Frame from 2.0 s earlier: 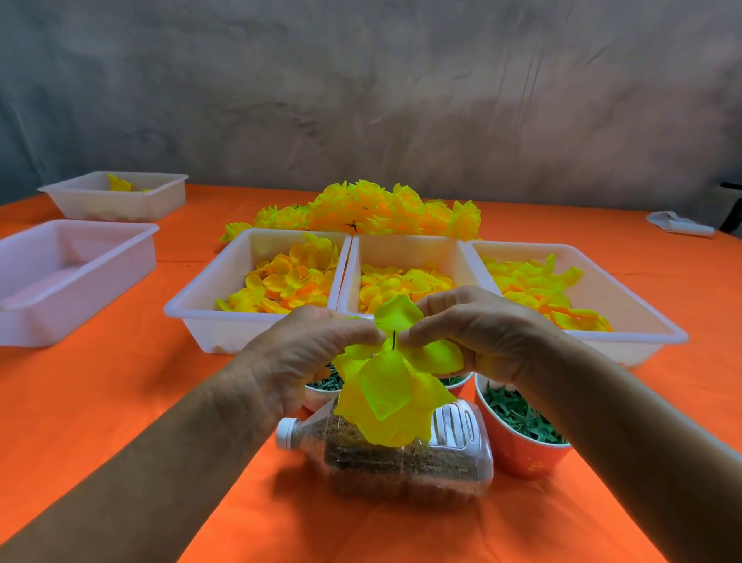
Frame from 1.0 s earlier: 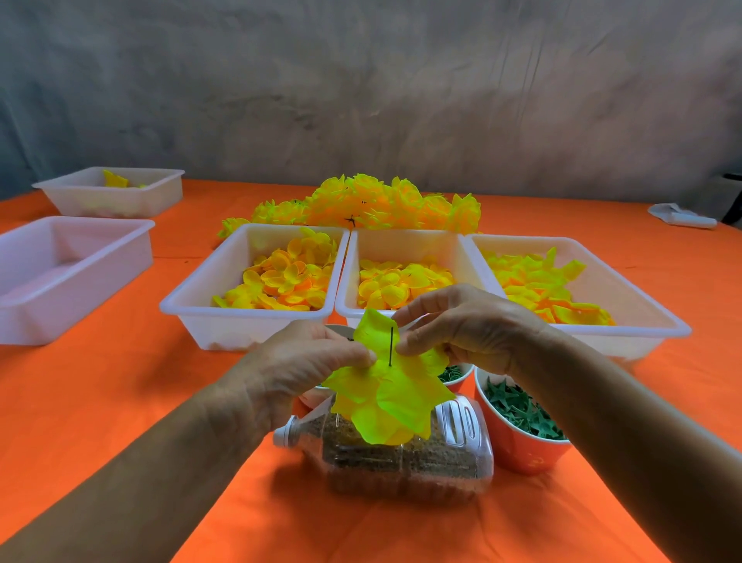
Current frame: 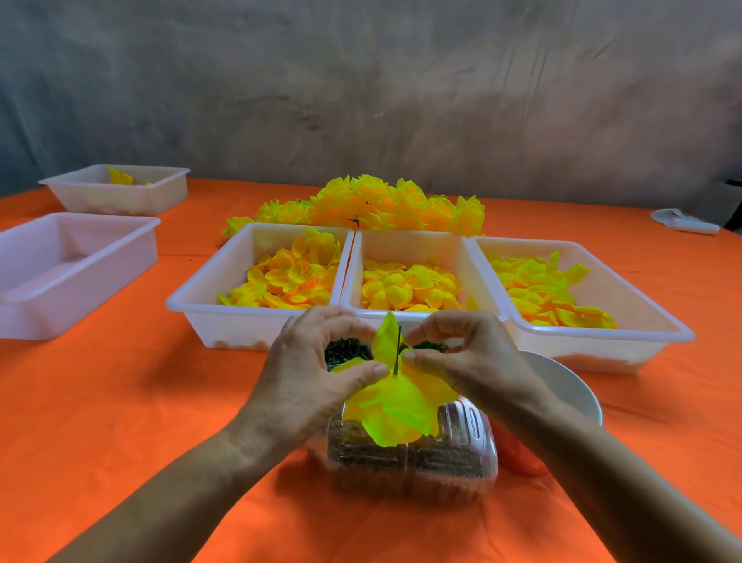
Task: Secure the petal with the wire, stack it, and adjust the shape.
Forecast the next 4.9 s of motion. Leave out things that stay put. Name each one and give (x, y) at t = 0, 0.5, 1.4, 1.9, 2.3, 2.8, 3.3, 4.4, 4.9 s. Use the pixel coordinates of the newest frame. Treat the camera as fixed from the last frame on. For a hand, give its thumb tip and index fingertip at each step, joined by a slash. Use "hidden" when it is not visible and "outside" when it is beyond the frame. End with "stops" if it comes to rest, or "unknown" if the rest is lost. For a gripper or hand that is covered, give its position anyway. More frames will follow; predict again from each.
green plastic calyx: hidden hidden hidden hidden hidden (527, 371) (435, 319) (404, 333) (401, 330)
left hand: (389, 370)/(388, 327) (410, 381)/(400, 372) (398, 382)/(392, 379) (408, 384)/(393, 379) (408, 381)/(397, 377) (408, 381)/(398, 377) (404, 378)/(397, 371) (402, 322)/(407, 323) (392, 324)/(400, 325)
right hand: (396, 357)/(404, 345) (396, 378)/(395, 370) (524, 403)/(511, 383) (500, 400)/(506, 400) (504, 389)/(501, 389) (528, 378)/(531, 369) (457, 326)/(436, 300) (411, 332)/(400, 323) (407, 333)/(393, 319)

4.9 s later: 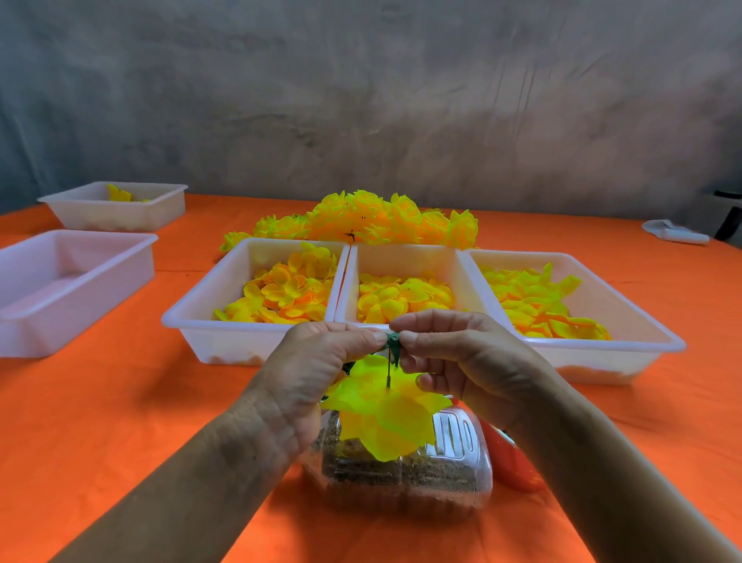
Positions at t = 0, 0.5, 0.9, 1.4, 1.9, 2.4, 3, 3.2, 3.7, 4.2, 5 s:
green plastic calyx: (393, 345) (393, 347) (393, 348) (392, 346) (388, 360) (389, 383) (387, 388) (389, 389) (389, 388) (388, 388) (394, 392)
left hand: (385, 338)/(392, 339) (389, 339)/(398, 345) (387, 336)/(395, 348) (383, 331)/(391, 345) (381, 353)/(384, 361) (382, 381)/(378, 396) (381, 380)/(376, 395) (380, 384)/(361, 384) (387, 391)/(389, 374) (386, 394)/(388, 390) (404, 363)/(395, 366)
right hand: (398, 348)/(385, 334) (401, 351)/(389, 340) (393, 347)/(389, 339) (389, 342)/(380, 336) (389, 358)/(381, 352) (377, 393)/(378, 380) (376, 396)/(385, 389) (384, 396)/(388, 385) (379, 392)/(384, 389) (387, 393)/(391, 394) (379, 380)/(394, 395)

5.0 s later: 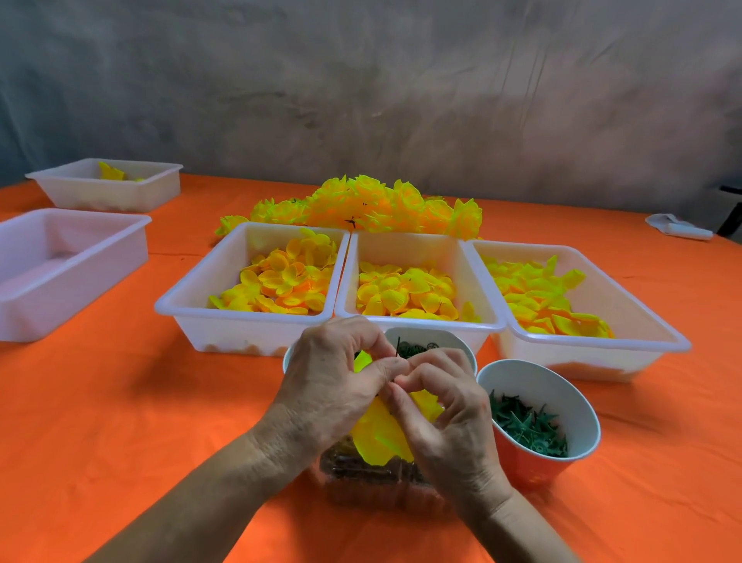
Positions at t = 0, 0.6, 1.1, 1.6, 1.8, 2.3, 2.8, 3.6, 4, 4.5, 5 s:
yellow fabric rose: (387, 420) (376, 424) (384, 425) (386, 422) (386, 426) (387, 415) (407, 287) (438, 287) (422, 286) (418, 284) (426, 291)
green plastic calyx: (396, 390) (401, 393) (390, 398) (389, 393) (387, 398) (390, 384) (424, 272) hidden hidden hidden hidden
left hand: (407, 360)/(399, 364) (404, 362)/(395, 368) (408, 360)/(395, 369) (412, 363)/(397, 370) (408, 357)/(394, 359) (402, 351)/(393, 365) (343, 227)/(359, 248) (418, 264)/(402, 256) (404, 239)/(396, 233) (420, 243)/(385, 252) (399, 250)/(389, 237)
right hand: (381, 377)/(396, 392) (382, 372)/(395, 397) (379, 392)/(379, 386) (376, 395)/(377, 384) (373, 390)/(378, 383) (375, 368)/(384, 370) (417, 256)/(421, 257) (440, 291)/(417, 275) (424, 310)/(416, 302) (416, 296)/(406, 277) (414, 315)/(405, 288)

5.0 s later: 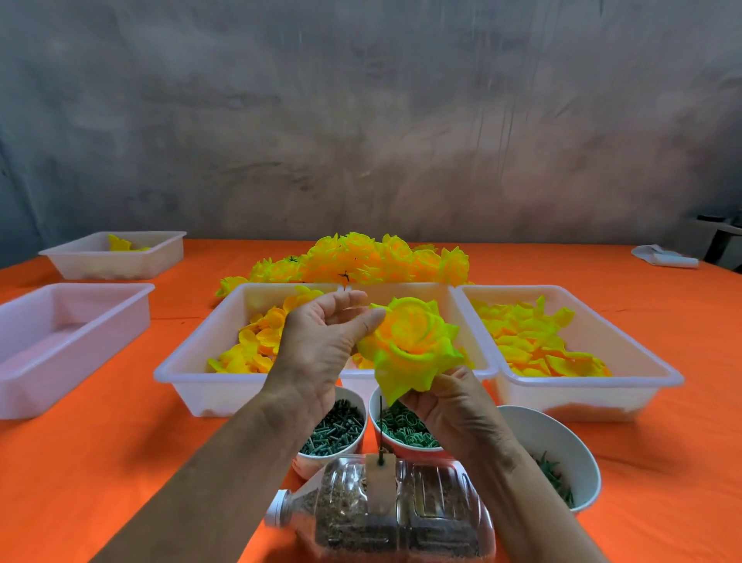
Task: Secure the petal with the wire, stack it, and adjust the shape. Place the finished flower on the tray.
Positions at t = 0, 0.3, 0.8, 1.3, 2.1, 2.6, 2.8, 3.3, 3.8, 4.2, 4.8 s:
yellow fabric rose: (409, 345) (404, 347) (409, 340) (398, 332) (381, 299) (331, 244) (308, 240) (294, 253) stops
green plastic calyx: hidden hidden hidden hidden hidden (327, 251) (307, 244) hidden hidden hidden hidden
small yellow fabric petal piece: hidden hidden hidden hidden hidden hidden hidden hidden (288, 324) (278, 331) (287, 291)
left hand: (381, 309)/(372, 296) (372, 321)/(362, 303) (380, 330)/(377, 340) (366, 319)/(361, 324) (322, 291)/(320, 292) (305, 279)/(306, 279) (295, 280)/(298, 280) (268, 285)/(272, 285) (258, 292)/(257, 291) (250, 287)/(250, 288) (282, 302)/(276, 295)
right hand: (400, 369)/(390, 343) (398, 368)/(390, 348) (404, 366)/(398, 350) (386, 351)/(390, 353) (376, 315)/(376, 310) (320, 262)/(321, 259) (301, 255)/(303, 253) (302, 264)/(300, 258) (304, 322)/(302, 320) (299, 322)/(296, 329) (293, 299)/(292, 301)

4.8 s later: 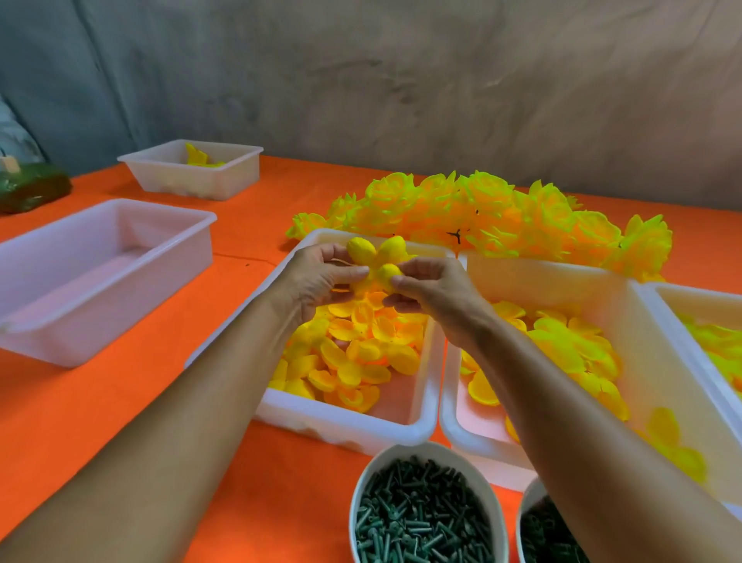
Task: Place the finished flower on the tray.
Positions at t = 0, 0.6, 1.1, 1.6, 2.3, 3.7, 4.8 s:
small yellow fabric petal piece: (379, 260) (378, 271) (388, 262) (377, 257) (384, 260) (388, 312) (402, 283)
left hand: (368, 273)/(362, 262) (345, 255)/(354, 268) (323, 330)/(326, 317) (349, 271)/(351, 265) (384, 275)/(380, 256) (390, 284)/(381, 290) (389, 272)/(387, 272)
right hand: (386, 275)/(386, 279) (389, 274)/(388, 273) (395, 272)/(392, 276) (392, 269)/(389, 267) (401, 252)/(387, 258) (387, 282)/(391, 292) (411, 268)/(407, 271)

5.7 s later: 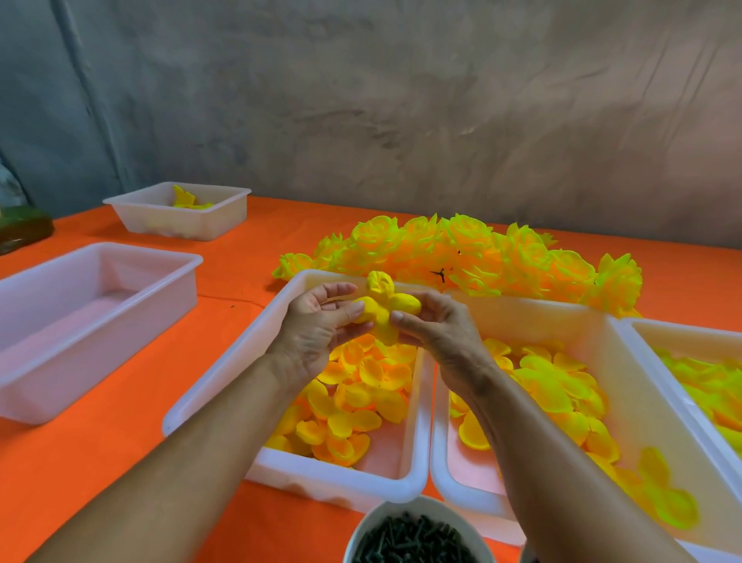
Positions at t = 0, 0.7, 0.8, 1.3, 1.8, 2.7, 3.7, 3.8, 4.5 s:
small yellow fabric petal piece: (384, 305) (381, 310) (384, 306) (367, 299) (373, 294) (373, 301) (406, 291) (392, 285) (375, 302)
small yellow fabric petal piece: hidden hidden hidden hidden hidden hidden (344, 335) (354, 350) (348, 293)
left hand: (363, 305)/(356, 289) (380, 331)/(377, 309) (375, 323)/(374, 304) (377, 319)/(370, 301) (374, 297)/(372, 301) (359, 283)/(360, 311) (324, 329)/(331, 333) (337, 347)/(339, 346) (354, 292)/(357, 300)
right hand: (388, 320)/(390, 298) (376, 338)/(391, 328) (379, 333)/(390, 321) (380, 326)/(391, 321) (383, 316)/(391, 320) (355, 330)/(370, 340) (426, 293)/(416, 299) (408, 295)/(399, 296) (364, 309)/(372, 313)

